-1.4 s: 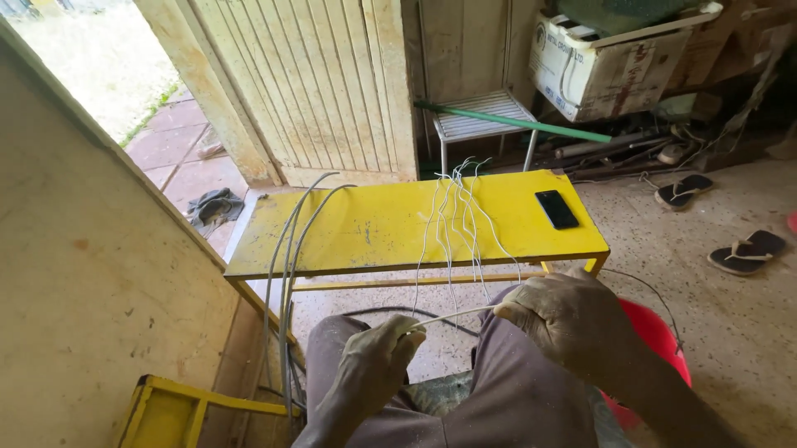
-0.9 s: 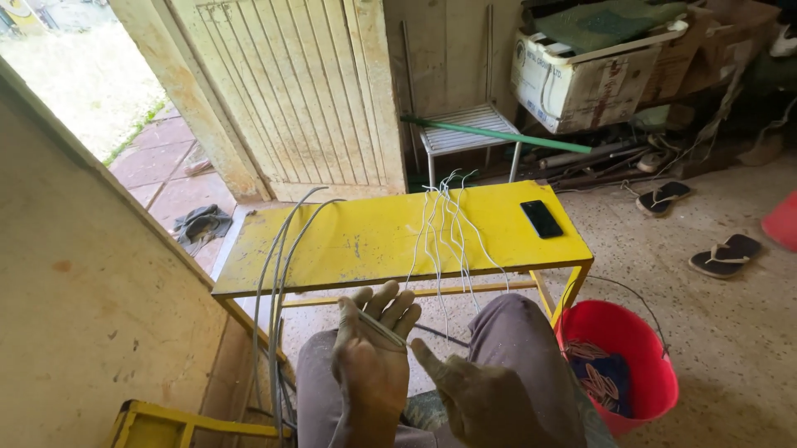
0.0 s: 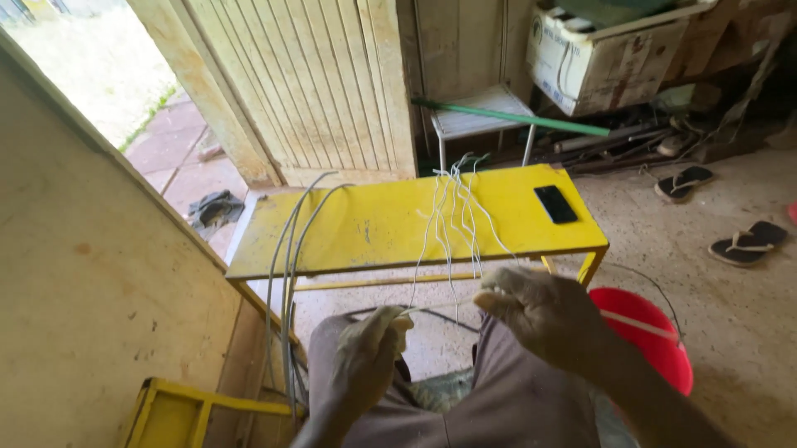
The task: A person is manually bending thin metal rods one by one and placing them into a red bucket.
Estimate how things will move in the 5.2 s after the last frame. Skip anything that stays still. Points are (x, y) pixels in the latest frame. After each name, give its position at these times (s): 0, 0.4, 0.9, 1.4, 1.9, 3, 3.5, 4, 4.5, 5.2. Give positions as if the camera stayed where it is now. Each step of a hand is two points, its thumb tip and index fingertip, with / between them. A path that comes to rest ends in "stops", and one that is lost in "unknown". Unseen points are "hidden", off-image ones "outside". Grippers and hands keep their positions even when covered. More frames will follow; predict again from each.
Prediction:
thin pale wire: (408, 311) (416, 301) (368, 317) (418, 315) (411, 284) (397, 331) (434, 343) (423, 318) (415, 346) (420, 351)
left hand: (397, 326)/(411, 329) (387, 282)/(411, 274) (325, 291)/(344, 282) (404, 338)/(405, 324) (387, 296)/(410, 296) (345, 286)/(378, 297) (429, 347)/(418, 351) (408, 313)/(433, 311) (389, 315)/(433, 332) (390, 301)/(426, 332)
right hand: (484, 297)/(492, 303) (460, 312)/(452, 321) (472, 340)/(466, 345) (516, 308)/(534, 323) (482, 323)/(494, 363) (427, 366)/(451, 392) (456, 347)/(484, 352) (469, 332)/(466, 351) (450, 352)/(452, 387) (443, 377)/(444, 368)

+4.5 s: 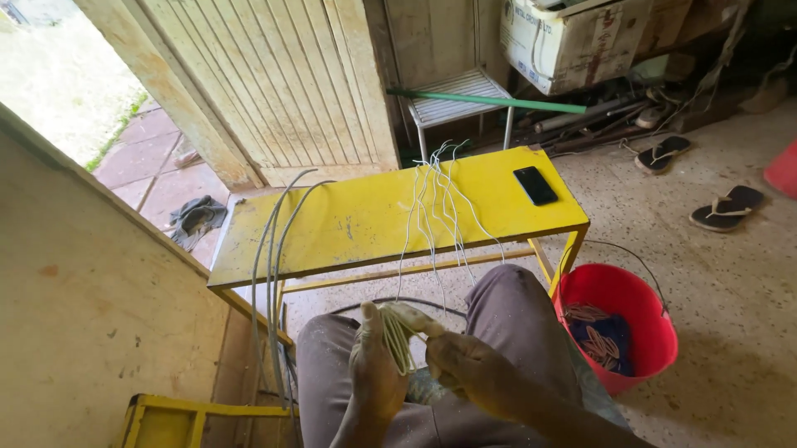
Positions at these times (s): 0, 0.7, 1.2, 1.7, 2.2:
thin pale wire: (397, 340) (403, 345) (385, 344) (387, 343) (408, 365)
left hand: (369, 310)/(415, 324) (368, 296)/(407, 325) (356, 289)/(385, 319) (355, 290)/(387, 318) (382, 305)/(410, 345)
right hand: (434, 343)/(438, 377) (428, 368)/(428, 359) (433, 407)/(408, 388) (423, 408)/(402, 399) (420, 441)/(417, 416)

